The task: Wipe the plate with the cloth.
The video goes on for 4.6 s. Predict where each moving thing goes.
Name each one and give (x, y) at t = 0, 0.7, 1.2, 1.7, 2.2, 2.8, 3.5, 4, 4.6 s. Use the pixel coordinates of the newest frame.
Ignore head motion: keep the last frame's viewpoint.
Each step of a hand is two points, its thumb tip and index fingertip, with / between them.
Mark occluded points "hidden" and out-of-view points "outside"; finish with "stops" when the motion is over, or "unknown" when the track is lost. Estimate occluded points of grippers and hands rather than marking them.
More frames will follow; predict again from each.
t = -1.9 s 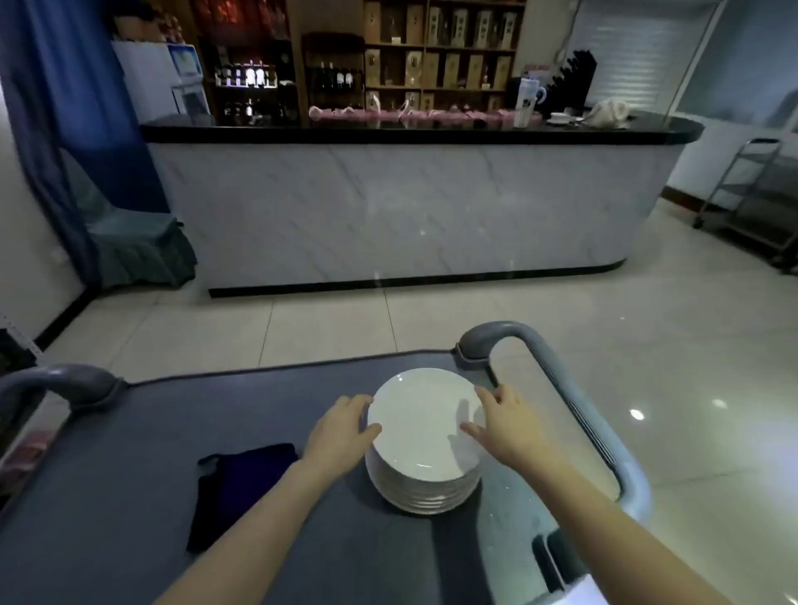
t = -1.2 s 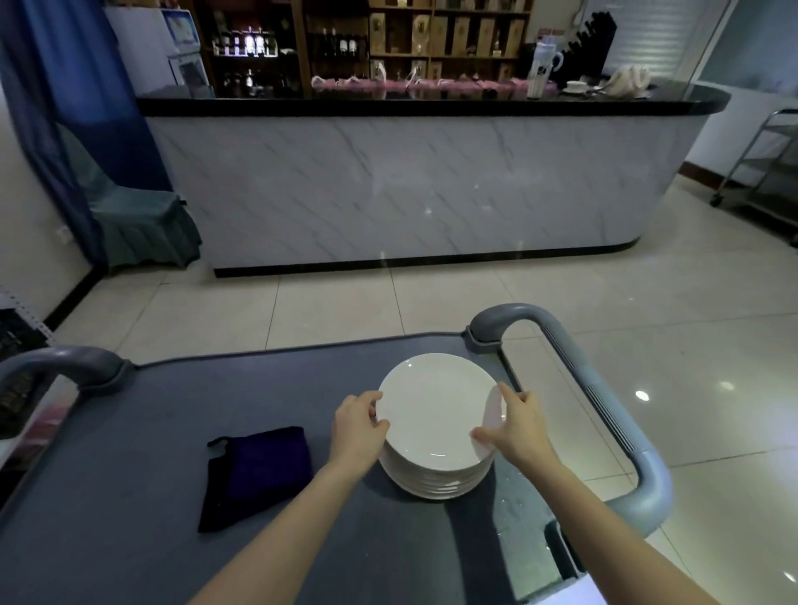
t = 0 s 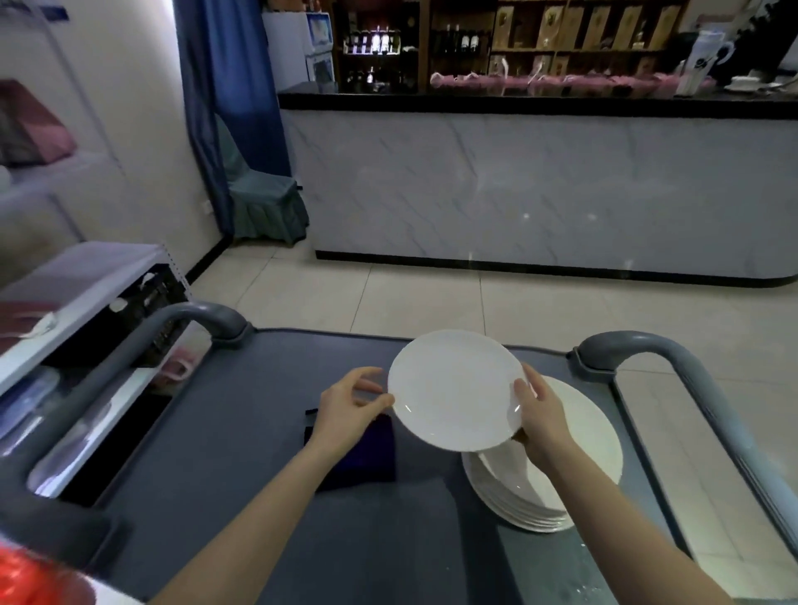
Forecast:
white round plate: (456, 390) (405, 380) (398, 371) (398, 368) (424, 350) (428, 377) (432, 389) (435, 342) (422, 396)
dark cloth: (359, 454) (343, 452) (310, 397) (317, 332) (367, 390) (355, 376) (355, 376) (359, 385) (362, 396)
left hand: (388, 396)/(383, 372) (342, 420)/(334, 414) (292, 344)/(292, 348) (352, 297)/(355, 295) (381, 355)/(396, 343) (417, 353)/(422, 318) (429, 356)/(437, 321) (418, 381)/(427, 339) (418, 339)/(419, 311)
right hand: (518, 382)/(505, 362) (451, 355)/(438, 341) (442, 340)/(430, 326) (441, 334)/(428, 317) (456, 337)/(442, 320) (453, 339)/(443, 323) (448, 340)/(444, 327) (479, 331)/(472, 319) (443, 341)/(435, 323)

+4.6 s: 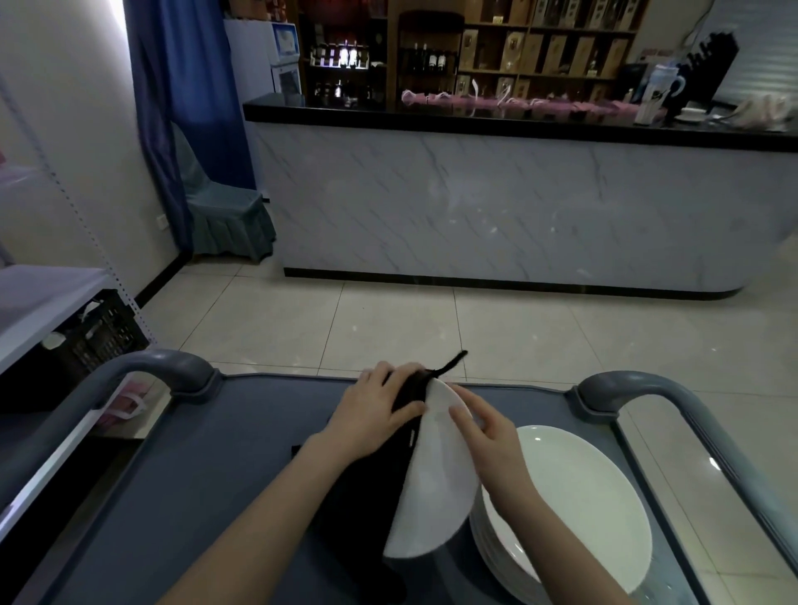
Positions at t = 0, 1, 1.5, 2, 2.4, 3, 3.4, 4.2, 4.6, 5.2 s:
white round plate: (431, 472) (432, 459) (419, 442) (421, 452) (430, 470) (421, 456) (412, 437) (419, 444) (429, 458) (428, 465)
dark cloth: (367, 486) (365, 487) (353, 489) (355, 489) (361, 492) (354, 493) (347, 489) (347, 487) (357, 484) (357, 488)
left hand: (423, 400)/(420, 365) (402, 388)/(391, 398) (374, 385)/(370, 392) (370, 393)/(372, 400) (403, 397)/(391, 405) (379, 390)/(373, 395) (354, 390)/(358, 398) (373, 399)/(373, 379) (392, 394)/(388, 393) (393, 400)/(386, 404)
right hand: (453, 406)/(443, 385) (444, 378)/(430, 380) (456, 379)/(450, 383) (450, 376)/(451, 404) (421, 385)/(425, 406) (423, 385)/(431, 389) (454, 371)/(451, 397) (465, 377)/(454, 393) (428, 376)/(427, 396) (408, 390)/(432, 404)

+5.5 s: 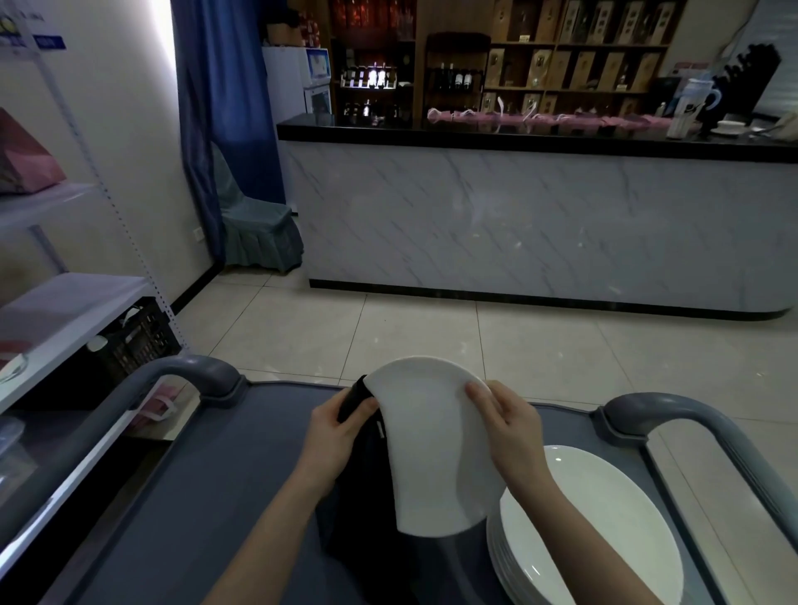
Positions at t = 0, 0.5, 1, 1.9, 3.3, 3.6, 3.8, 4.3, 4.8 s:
white round plate: (429, 447) (435, 454) (444, 469) (433, 437) (428, 431) (437, 452) (446, 461) (443, 455) (423, 427)
left hand: (376, 399)/(379, 402) (389, 395)/(388, 396) (408, 403)/(397, 408) (384, 392)/(389, 380) (377, 400)/(379, 390) (390, 396)/(388, 394) (401, 395)/(393, 400) (395, 399)/(390, 398) (366, 403)/(367, 395)
right hand: (468, 385)/(474, 416) (464, 385)/(470, 415) (434, 392)/(446, 413) (486, 377)/(488, 411) (484, 373)/(472, 384) (445, 394)/(451, 393) (440, 387)/(451, 411) (447, 386)/(458, 415) (467, 381)/(470, 410)

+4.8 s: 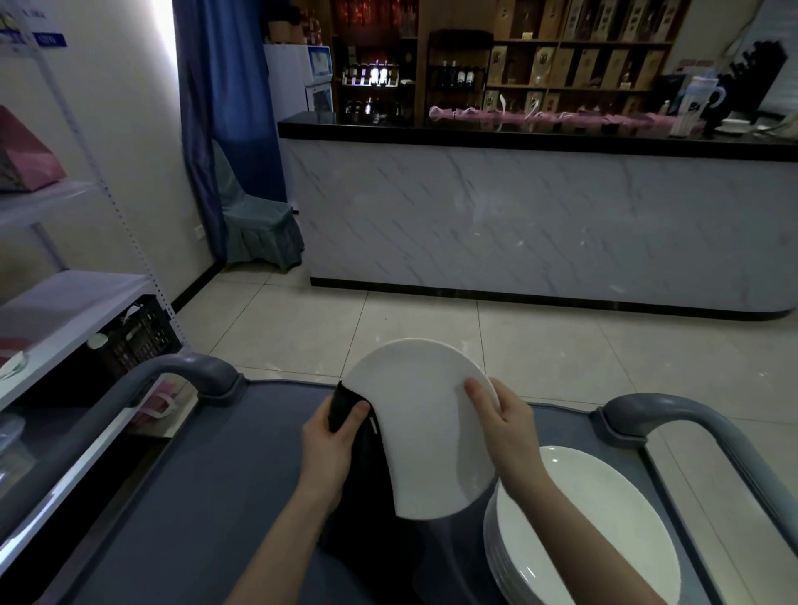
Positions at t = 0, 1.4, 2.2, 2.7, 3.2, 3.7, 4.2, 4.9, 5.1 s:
white round plate: (420, 428) (418, 407) (413, 398) (429, 434) (447, 390) (465, 391) (475, 395) (482, 406) (483, 447)
dark cloth: (365, 499) (375, 512) (370, 497) (382, 489) (366, 477) (371, 476) (375, 475) (378, 479) (373, 476)
left hand: (363, 403)/(364, 395) (368, 410)/(363, 399) (348, 381)/(360, 396) (360, 382)/(372, 382) (462, 450)/(454, 395) (479, 450)/(464, 393) (470, 449)/(451, 395) (496, 448)/(481, 396) (471, 416)/(458, 374)
right hand: (464, 381)/(467, 410) (483, 376)/(472, 407) (433, 462)/(394, 441) (447, 433)/(435, 427) (479, 399)/(462, 385) (498, 388)/(482, 374) (505, 395)/(491, 379) (510, 403)/(493, 390) (497, 427)/(479, 410)

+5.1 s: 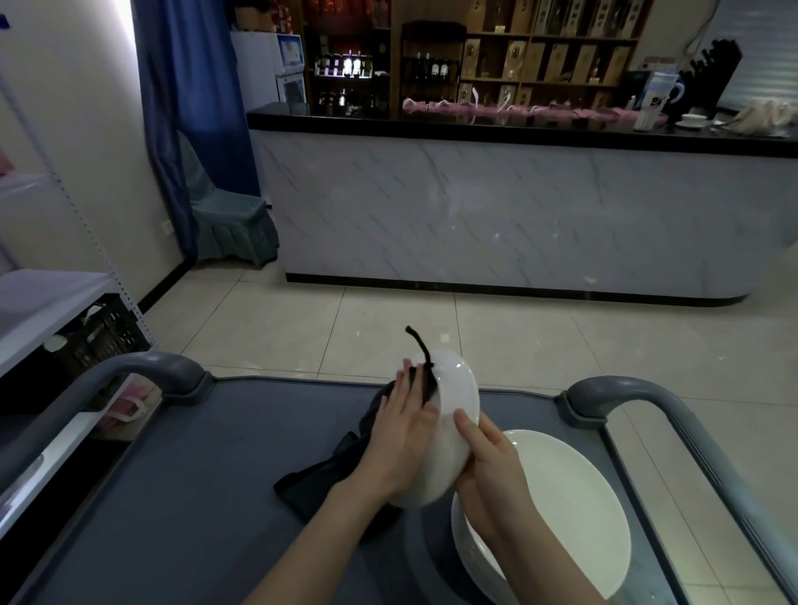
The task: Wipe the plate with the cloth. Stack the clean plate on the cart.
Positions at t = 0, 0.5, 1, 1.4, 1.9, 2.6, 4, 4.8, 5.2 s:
white round plate: (441, 430) (434, 418) (313, 473) (198, 495) (174, 513) (184, 512) stops
dark cloth: (347, 468) (362, 490) (424, 485) (424, 485) (424, 485) (424, 485) (424, 485) (332, 498) (361, 508)
white round plate: (555, 514) (555, 514) (555, 514) (555, 514) (555, 514) (555, 514) (523, 495) (517, 488) (490, 488)
left hand: (432, 402)/(421, 362) (370, 434)/(384, 440) (250, 474)/(255, 466) (132, 528)/(128, 496) (104, 554)/(123, 510) (188, 480)/(199, 458) (457, 491)/(457, 457) (422, 513)/(431, 475) (379, 430)/(388, 427)
right hand: (456, 411)/(440, 396) (455, 413)/(441, 400) (323, 524)/(280, 499) (261, 503)/(285, 451) (233, 537)/(232, 499) (287, 493)/(291, 478) (579, 494)/(587, 476) (581, 457)/(564, 444) (552, 448)/(537, 432)

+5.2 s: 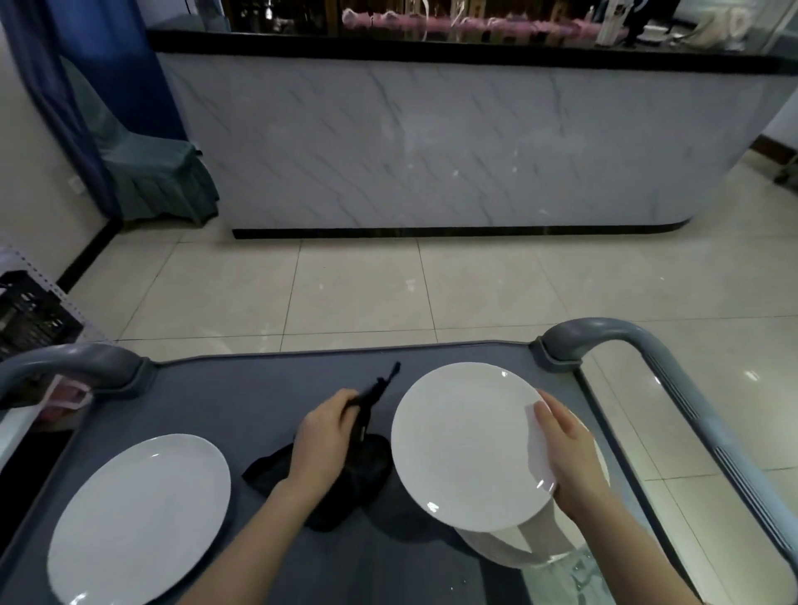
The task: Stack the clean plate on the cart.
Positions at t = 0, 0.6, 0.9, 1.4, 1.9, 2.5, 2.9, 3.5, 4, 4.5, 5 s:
dark cloth: (343, 472) (359, 458) (374, 433) (354, 482) (401, 499) (422, 489) (423, 484) (416, 493) (385, 481) (361, 488) (319, 487)
white round plate: (474, 447) (393, 437) (404, 431) (400, 442) (384, 419) (389, 404) (374, 416) (359, 416) (405, 403) (392, 425) (390, 448)
left hand: (353, 405)/(362, 400) (427, 398)/(428, 359) (373, 457)/(405, 437) (404, 441)/(439, 407) (410, 448)/(438, 386) (416, 454)/(416, 383) (419, 420)/(416, 363) (420, 427)/(424, 361) (366, 454)/(362, 395) (339, 402)/(323, 354) (324, 399)/(327, 364)
right hand: (537, 404)/(522, 389) (456, 380)/(436, 367) (464, 379)/(446, 370) (460, 383)/(442, 378) (459, 368)/(442, 356) (476, 364)/(465, 350) (456, 374)/(441, 360) (446, 375)/(437, 354) (480, 361)/(470, 339) (444, 380)/(430, 358) (391, 398)/(375, 385)

